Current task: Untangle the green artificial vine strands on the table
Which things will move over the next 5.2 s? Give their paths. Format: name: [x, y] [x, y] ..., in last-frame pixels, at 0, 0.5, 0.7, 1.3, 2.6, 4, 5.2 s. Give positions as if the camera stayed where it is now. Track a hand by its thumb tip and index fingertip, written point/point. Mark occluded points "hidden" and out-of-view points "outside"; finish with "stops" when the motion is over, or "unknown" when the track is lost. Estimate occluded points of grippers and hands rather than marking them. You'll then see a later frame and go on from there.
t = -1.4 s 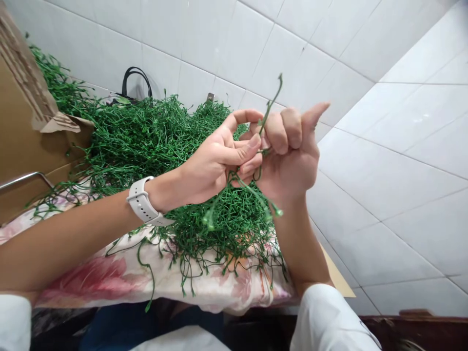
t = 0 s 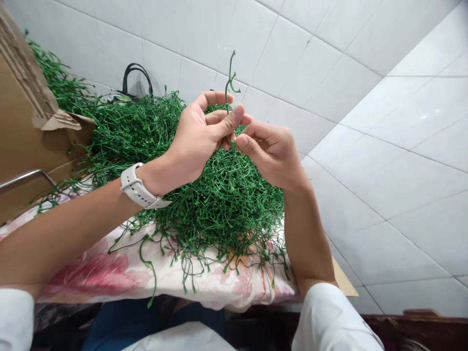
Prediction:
green artificial vine strands: [229, 112] [223, 104] [236, 106] [264, 105] [289, 133] [251, 109] [216, 75]
left hand: [253, 106]/[232, 99] [237, 96]/[228, 96] [239, 107]/[244, 112] [262, 109]/[282, 107] [267, 149]/[267, 155] [262, 124]/[247, 121] [212, 71]/[213, 93]
right hand: [235, 147]/[241, 156] [239, 142]/[248, 147] [245, 142]/[249, 153] [285, 143]/[273, 154] [327, 95]/[299, 139] [232, 135]/[250, 144] [247, 123]/[253, 148]

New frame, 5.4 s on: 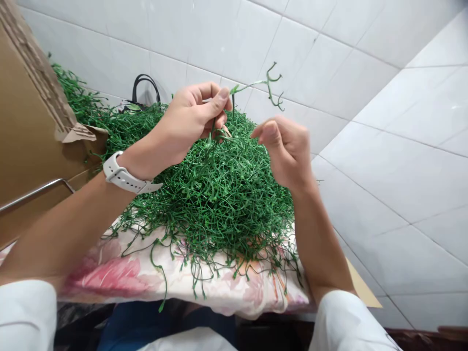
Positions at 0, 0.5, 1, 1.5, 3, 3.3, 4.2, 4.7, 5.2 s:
green artificial vine strands: [233, 94] [233, 106] [215, 94] [239, 106] [243, 110] [231, 95] [163, 61] [226, 84] [259, 123]
left hand: [230, 89]/[229, 112] [221, 102]/[221, 116] [215, 91]/[211, 109] [238, 107]/[232, 124] [245, 107]/[241, 131] [229, 92]/[225, 111] [186, 71]/[170, 77] [217, 86]/[218, 95] [270, 126]/[239, 140]
right hand: [261, 126]/[255, 149] [239, 178]/[252, 191] [241, 146]/[241, 141] [221, 166]/[238, 173] [244, 149]/[251, 164] [230, 179]/[260, 180] [278, 213]/[316, 225] [261, 144]/[278, 167] [238, 180]/[248, 190]

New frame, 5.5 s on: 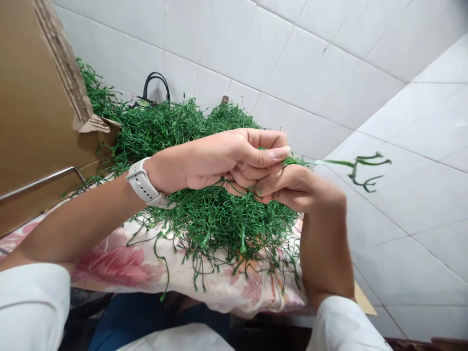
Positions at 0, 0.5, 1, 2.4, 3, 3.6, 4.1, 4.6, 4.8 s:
green artificial vine strands: [290, 160] [245, 74] [241, 85] [207, 40] [248, 87] [256, 98] [255, 114] [206, 41] [234, 74]
left hand: [308, 164]/[267, 163] [240, 84]/[233, 97] [242, 79]/[235, 99] [206, 36]/[201, 59] [248, 81]/[238, 102] [253, 96]/[247, 112] [239, 104]/[240, 118] [199, 32]/[200, 61] [231, 62]/[230, 91]
right hand: [269, 190]/[269, 208] [300, 209]/[294, 220] [258, 146]/[250, 149] [254, 152]/[254, 158] [248, 153]/[265, 168] [254, 146]/[250, 157] [241, 193]/[256, 201] [251, 153]/[252, 150] [241, 151]/[241, 163]

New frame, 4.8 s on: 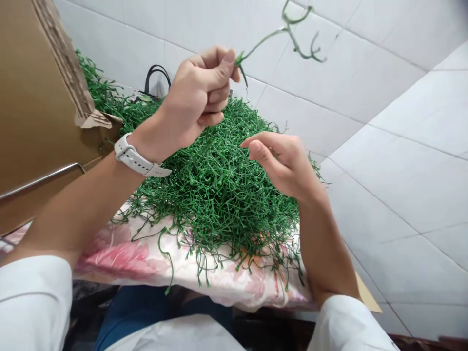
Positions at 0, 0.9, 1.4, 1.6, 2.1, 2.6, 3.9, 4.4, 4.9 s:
green artificial vine strands: [240, 60] [222, 42] [243, 81] [210, 63] [242, 52] [259, 48] [297, 56] outside [268, 44]
left hand: [237, 47]/[235, 80] [218, 26]/[217, 60] [240, 70]/[233, 94] [213, 64]/[214, 85] [238, 40]/[235, 75] [261, 28]/[257, 69] outside/[234, 16] outside [270, 22]/[254, 71]
right hand: [246, 146]/[245, 159] [253, 139]/[248, 150] [230, 175]/[235, 190] [230, 213]/[228, 238] [242, 141]/[251, 158] [225, 146]/[240, 165] [248, 155]/[275, 174] [249, 139]/[251, 145] [229, 153]/[247, 167]

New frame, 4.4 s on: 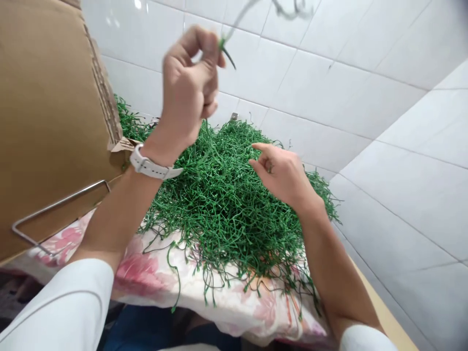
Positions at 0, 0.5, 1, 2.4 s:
green artificial vine strands: [222, 44] [263, 92] [226, 92] [199, 36]
left hand: [233, 28]/[214, 67] [262, 79]/[253, 109] [233, 78]/[227, 106] [196, 40]/[205, 59]
right hand: [253, 160]/[255, 164] [234, 173]/[251, 185] [241, 196]/[249, 205] [273, 165]/[253, 160]

